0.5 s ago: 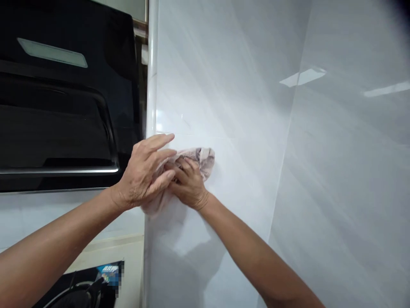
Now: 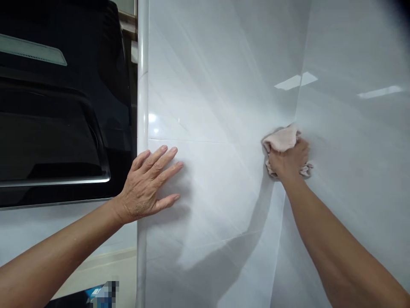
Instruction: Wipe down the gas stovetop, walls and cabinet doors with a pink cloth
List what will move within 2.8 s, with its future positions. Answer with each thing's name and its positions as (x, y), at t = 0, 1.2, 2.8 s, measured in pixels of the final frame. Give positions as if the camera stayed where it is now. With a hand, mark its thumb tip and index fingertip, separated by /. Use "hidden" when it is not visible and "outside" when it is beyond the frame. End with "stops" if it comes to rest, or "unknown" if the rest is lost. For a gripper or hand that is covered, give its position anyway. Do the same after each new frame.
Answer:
pink cloth: (285, 147) hidden (272, 273)
left hand: (178, 197)/(184, 167) (176, 204)/(190, 185) (170, 198)/(184, 191)

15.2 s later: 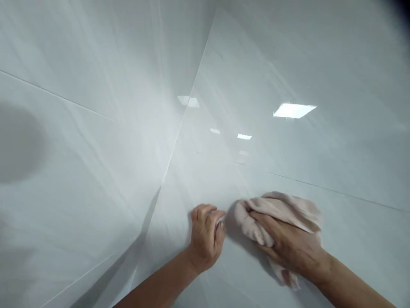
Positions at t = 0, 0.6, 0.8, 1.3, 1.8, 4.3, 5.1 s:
pink cloth: (280, 222) (324, 235) (324, 235) (326, 235) (325, 236) hidden (184, 184)
left hand: (220, 223)/(227, 213) (238, 183)/(238, 172) (238, 183)/(236, 174) (237, 183)/(238, 172) (238, 183)/(238, 173) (227, 170)/(223, 165) (171, 203)/(168, 197)
right hand: (257, 224)/(254, 207) (287, 240)/(297, 221) (288, 240)/(302, 221) (290, 239)/(303, 218) (292, 239)/(306, 221) unknown

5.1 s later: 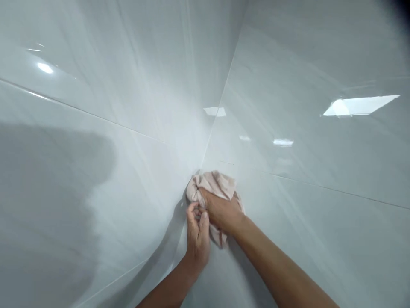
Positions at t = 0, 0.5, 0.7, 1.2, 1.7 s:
pink cloth: (215, 195) (235, 255) (266, 270) hidden hidden
left hand: (204, 213)/(200, 206) (231, 279)/(212, 245) (263, 291)/(234, 245) outside unknown
right hand: (205, 205)/(198, 191) (230, 281)/(217, 248) (266, 296)/(250, 259) outside unknown

